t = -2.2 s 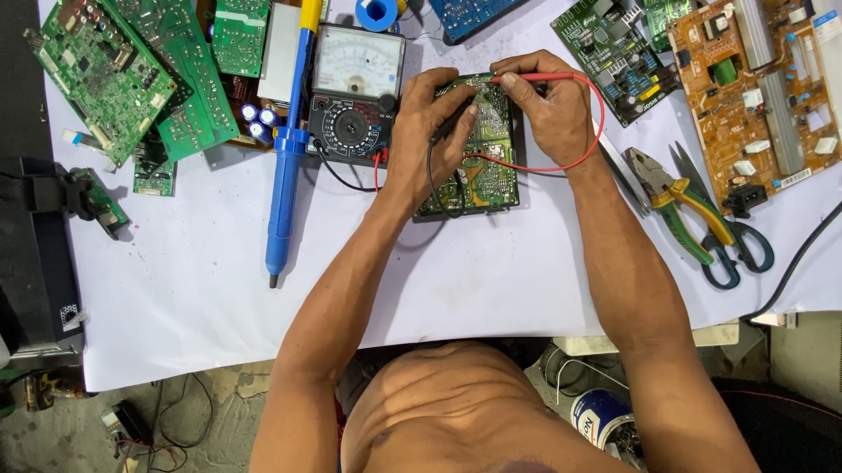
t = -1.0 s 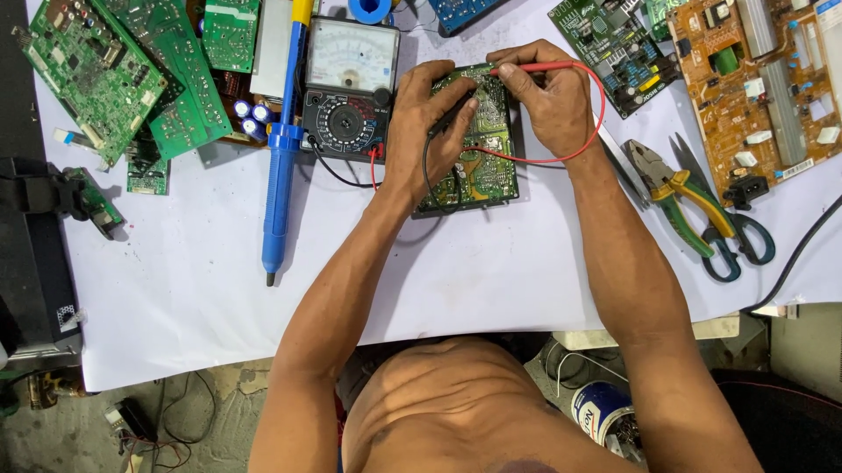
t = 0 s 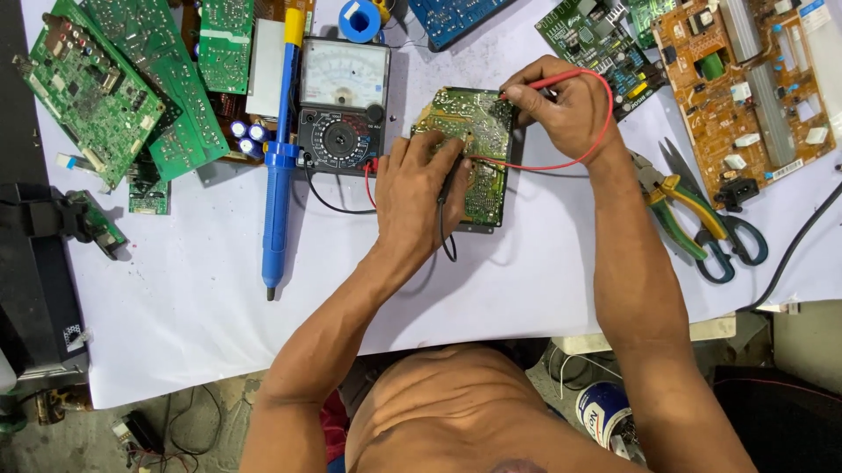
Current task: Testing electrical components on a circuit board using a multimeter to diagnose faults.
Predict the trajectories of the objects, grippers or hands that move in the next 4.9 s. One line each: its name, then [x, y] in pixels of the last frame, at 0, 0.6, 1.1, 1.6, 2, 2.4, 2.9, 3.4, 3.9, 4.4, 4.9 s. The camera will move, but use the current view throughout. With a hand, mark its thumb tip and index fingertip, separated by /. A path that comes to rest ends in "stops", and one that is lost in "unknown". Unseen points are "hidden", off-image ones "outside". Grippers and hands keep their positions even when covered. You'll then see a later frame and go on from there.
green and yellow circuit board: [462, 158] [468, 122] [464, 121] [480, 111] [478, 115] [461, 94] stops
red multimeter probe: [545, 83] [584, 68] [581, 76] [600, 117] [601, 116] [572, 123] [547, 146] [536, 156] stops
black multimeter probe: [449, 181] [453, 173] [449, 168] [457, 172] [463, 182] [446, 173] [458, 164] [456, 163] stops
left hand: [464, 162]/[460, 145] [470, 157]/[469, 136] [471, 154]/[473, 144] [478, 159]/[477, 141] [480, 182]/[487, 165] [466, 165]/[473, 147] [487, 151]/[487, 138] stops
right hand: [506, 89]/[508, 93] [546, 72]/[540, 70] [541, 71]/[540, 81] [570, 102]/[568, 103] [568, 105]/[567, 104] [535, 117]/[533, 114] [516, 140]/[517, 135] [505, 149]/[507, 137] stops

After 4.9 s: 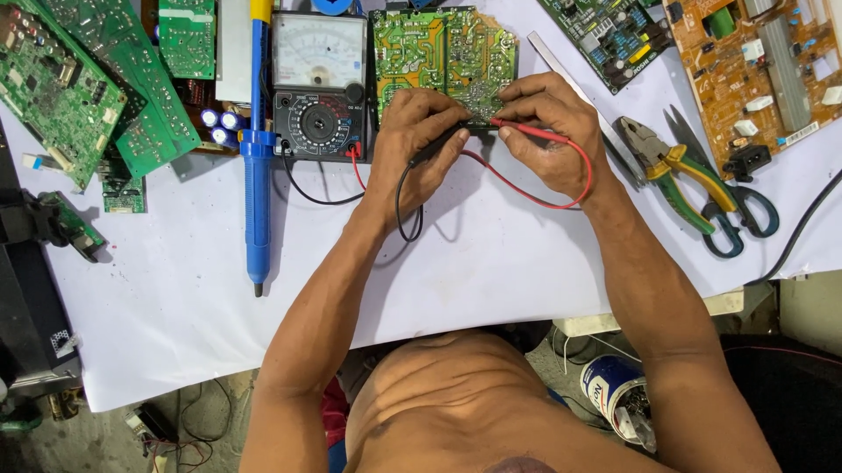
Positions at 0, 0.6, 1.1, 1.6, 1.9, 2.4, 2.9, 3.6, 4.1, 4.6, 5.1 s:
left hand: [468, 130]/[472, 116] [470, 132]/[475, 116] [472, 131]/[475, 116] [472, 129]/[475, 111] [475, 132]/[480, 113] [478, 130]/[481, 110] [477, 133]/[481, 114] [469, 132]/[473, 122] [467, 130]/[471, 118] [466, 128]/[470, 115] [460, 110]/[462, 91]

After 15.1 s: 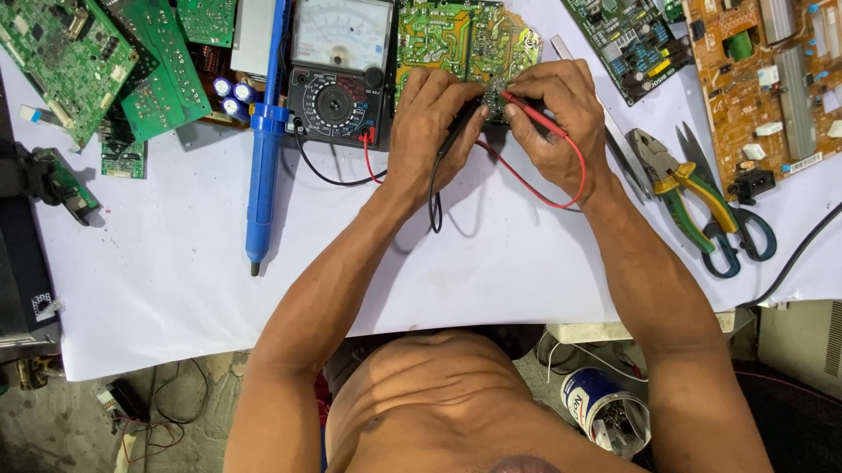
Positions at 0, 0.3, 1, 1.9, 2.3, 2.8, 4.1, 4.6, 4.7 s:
green and yellow circuit board: [466, 63] [466, 63] [466, 63] [466, 63] [466, 63] [474, 63] [482, 77] [481, 78] [477, 83]
red multimeter probe: [534, 114] [537, 114] [539, 114] [536, 114] [538, 114] [556, 103] [578, 74] [576, 70] [567, 63]
black multimeter probe: [458, 127] [456, 127] [456, 127] [455, 125] [456, 125] [469, 133] [486, 179] [489, 176] [499, 180]
left hand: [487, 105]/[484, 87] [486, 104]/[482, 87] [486, 107]/[483, 92] [485, 105]/[482, 90] [488, 103]/[484, 90] [503, 117]/[502, 102] [517, 150]/[515, 137] [521, 146]/[522, 131] [527, 154]/[526, 142]
right hand: [506, 104]/[510, 93] [510, 100]/[511, 90] [509, 102]/[509, 94] [508, 99]/[510, 91] [508, 101]/[510, 92] [529, 87]/[533, 80] [555, 55]/[560, 41] [550, 56]/[553, 37] [537, 51]/[539, 28]

